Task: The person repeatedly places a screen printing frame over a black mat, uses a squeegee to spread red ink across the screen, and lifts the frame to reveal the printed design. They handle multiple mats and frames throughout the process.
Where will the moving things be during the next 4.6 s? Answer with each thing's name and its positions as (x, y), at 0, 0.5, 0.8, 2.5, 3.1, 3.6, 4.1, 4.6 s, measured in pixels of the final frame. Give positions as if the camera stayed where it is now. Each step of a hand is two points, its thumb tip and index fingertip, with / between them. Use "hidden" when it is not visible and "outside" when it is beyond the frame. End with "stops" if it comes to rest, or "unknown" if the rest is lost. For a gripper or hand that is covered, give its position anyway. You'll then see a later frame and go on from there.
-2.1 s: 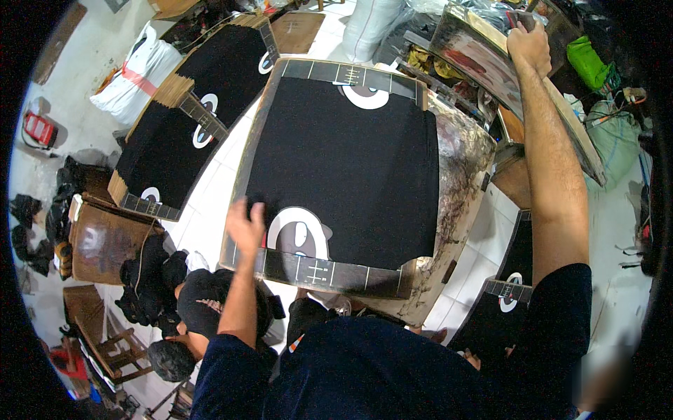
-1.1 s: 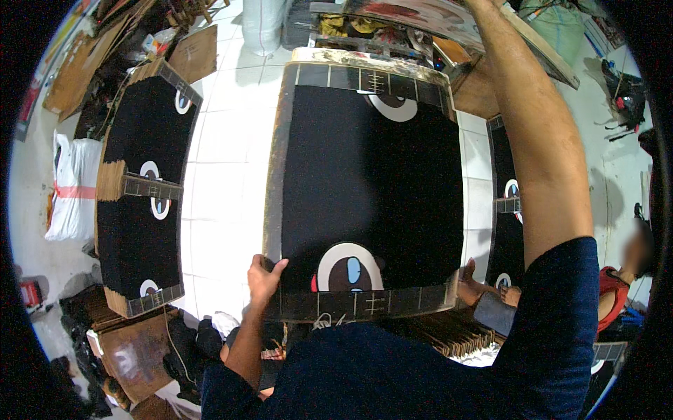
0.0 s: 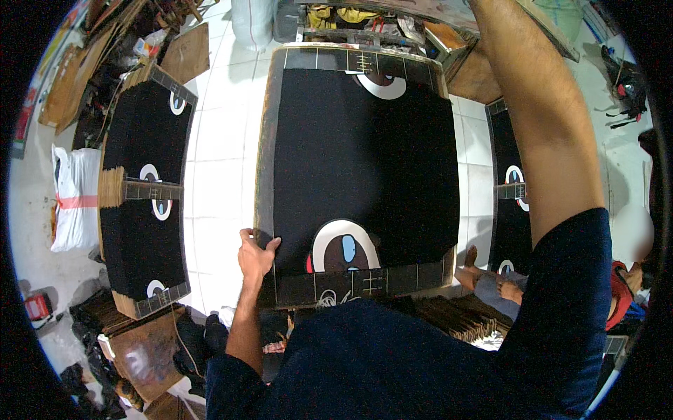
screen printing frame: (442, 10) (435, 0) outside outside (420, 75) (394, 101) stops
small squeegee: hidden hidden hidden hidden (404, 90) (355, 59) (354, 61) (369, 91)
left hand: (277, 240)/(251, 233) (276, 240)/(248, 236) (279, 238)/(253, 238) (353, 47)/(345, 44) (313, 121)/(333, 115) (349, 179)/(316, 151) (350, 181)/(314, 152) (347, 176)/(314, 146)
right hand: outside outside outside outside (406, 82)/(406, 73) (357, 66)/(352, 58) (358, 70)/(353, 59) (377, 94)/(368, 87)

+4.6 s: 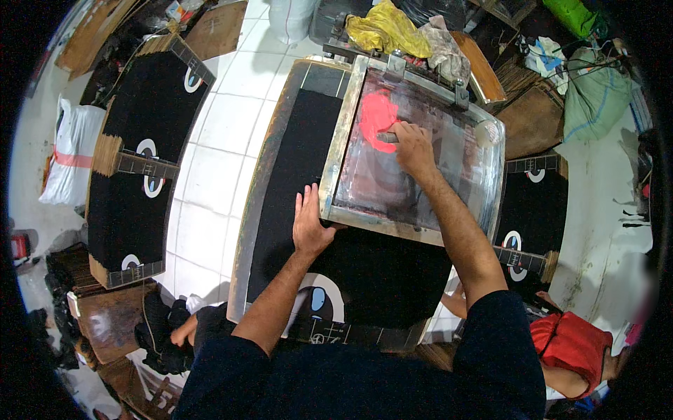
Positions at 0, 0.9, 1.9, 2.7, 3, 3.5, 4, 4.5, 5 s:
screen printing frame: (414, 154) (410, 155) (478, 109) (463, 61) (466, 61) (481, 67) (488, 61) (496, 70) (491, 73)
small squeegee: (391, 135) (391, 133) (506, 41) (526, 29) (527, 22) (524, 7) outside outside hidden
black mat with eye prints: hidden hidden hidden (279, 221) (280, 227) (239, 211) (257, 241) (304, 193) (365, 217)
left hand: (343, 224)/(315, 186) (341, 224)/(319, 191) (289, 163)/(269, 132) (263, 295)/(263, 291) (257, 301)/(256, 296) (205, 245)/(203, 242) (318, 354)/(321, 353) (206, 267)/(205, 274) (233, 273)/(241, 287)
right hand: (400, 142)/(392, 131) (397, 142)/(392, 129) (510, 66)/(522, 41) (526, 35)/(539, 25) (529, 29)/(539, 16) (527, 16)/(538, 5) outside (508, 1)/outside (534, 13)/(539, 7)

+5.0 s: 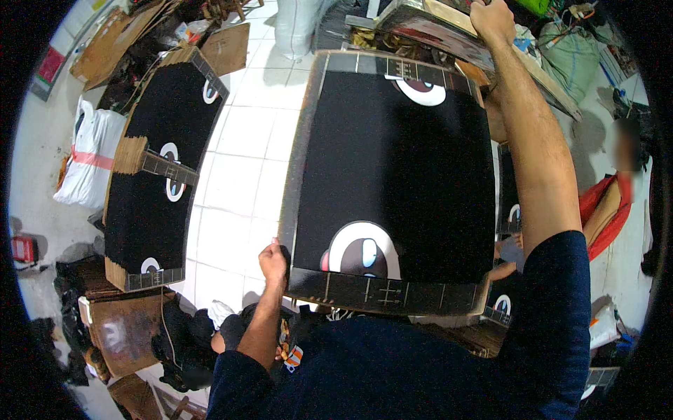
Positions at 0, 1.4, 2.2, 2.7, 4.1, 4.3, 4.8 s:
screen printing frame: (463, 37) (483, 40) (457, 102) (426, 123) stops
small squeegee: hidden hidden (446, 98) (395, 83) (405, 104) (399, 97) (406, 114)
left hand: (272, 238)/(280, 254) (290, 255)/(265, 247) (357, 111)/(380, 116) (373, 186)/(347, 153) (374, 184)/(355, 153) stops
right hand: outside outside (445, 96)/(449, 89) (401, 90)/(397, 79) (410, 107)/(405, 98) (403, 103)/(398, 90) (415, 123)/(407, 110)

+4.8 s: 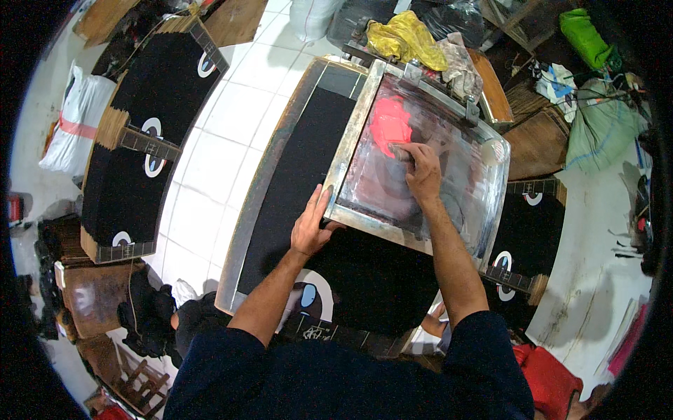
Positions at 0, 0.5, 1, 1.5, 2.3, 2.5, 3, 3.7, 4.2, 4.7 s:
screen printing frame: (419, 164) (446, 172) (487, 112) (484, 85) (495, 89) (492, 86) (492, 83) (505, 85) (512, 93) (509, 100)
small squeegee: (403, 150) (451, 181) (539, 70) (548, 62) (552, 52) (553, 53) (557, 56) (555, 44) (540, 17) (535, 19)
black mat with eye prints: hidden hidden hidden (280, 213) (268, 231) (269, 232) (272, 230) (240, 205) (225, 273) (313, 202)
left hand: (341, 224)/(326, 189) (376, 205)/(328, 147) (226, 221)/(227, 222) (264, 291)/(264, 284) (248, 295)/(249, 284) (255, 301)/(252, 290) (248, 299)/(244, 287) (199, 237)/(197, 241) (245, 348)/(248, 352) (211, 253)/(188, 252)
right hand: (410, 163)/(405, 146) (450, 178)/(459, 164) (538, 80)/(550, 71) (547, 69)/(556, 62) (552, 55)/(561, 51) (554, 56)/(564, 52) (556, 56)/(567, 56) (554, 46)/(566, 44) (537, 24)/(551, 17) (535, 30)/(548, 20)

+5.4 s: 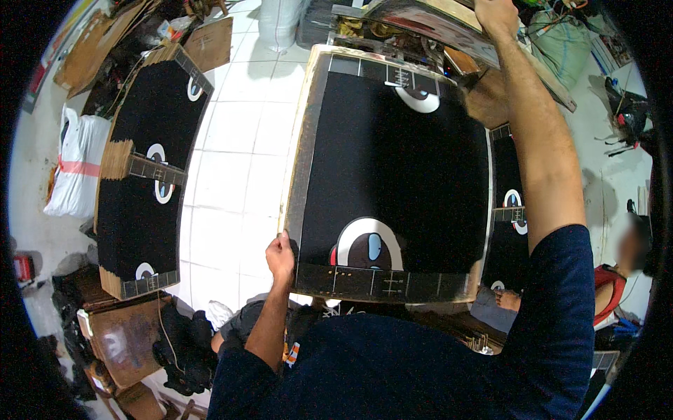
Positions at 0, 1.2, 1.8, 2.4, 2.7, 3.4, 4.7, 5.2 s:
screen printing frame: (463, 29) (484, 40) (468, 35) (430, 111) (421, 113) (414, 112) stops
small squeegee: hidden hidden outside (444, 91) (420, 86) (381, 80) (393, 94) (396, 106)
black mat with eye prints: (391, 176) (376, 176) (376, 166) stops
left hand: (288, 232)/(288, 245) (292, 246)/(264, 239) (294, 239)/(269, 235) (336, 134)/(354, 144) (364, 174)/(341, 146) (359, 183)/(340, 149) (364, 175)/(346, 143) (362, 180)/(348, 146)
right hand: outside outside outside (440, 94)/(449, 95) (411, 88)/(419, 91) (388, 85)/(383, 79) (401, 96)/(392, 87) (403, 110)/(396, 98)

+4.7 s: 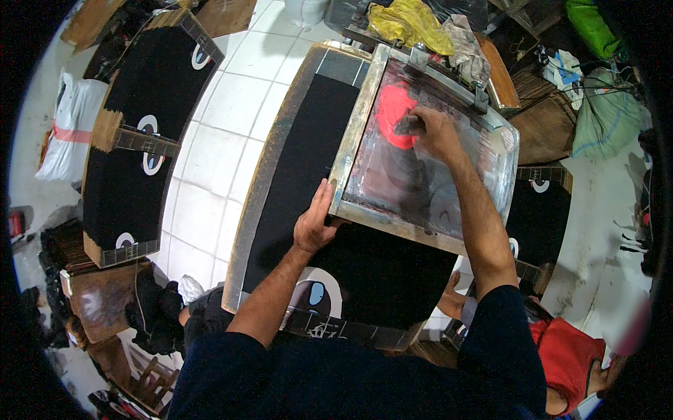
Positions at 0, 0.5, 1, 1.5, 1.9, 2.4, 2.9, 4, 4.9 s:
screen printing frame: (425, 152) (427, 152) (462, 175) (511, 97) (506, 74) (517, 73) (521, 74) (534, 81) (542, 122)
small squeegee: (408, 124) (408, 140) (450, 181) (565, 52) (574, 56) (580, 49) (573, 28) hidden hidden
black mat with eye prints: hidden hidden hidden hidden (272, 223) (262, 230) (198, 230) (332, 203) (353, 228)
left hand: (345, 218)/(329, 181) (341, 221)/(332, 183) (375, 207)/(344, 159) (230, 209)/(235, 212) (264, 287)/(262, 284) (239, 285)/(237, 280) (172, 238)/(167, 231) (207, 282)/(217, 297) (241, 300)/(221, 291)
right hand: (417, 129)/(409, 114) (415, 147)/(409, 131) (449, 194)/(458, 178) (565, 67)/(577, 53) (572, 62)/(583, 56) (579, 49)/(589, 47) (572, 34)/(581, 27) (586, 32)/(593, 28) unknown

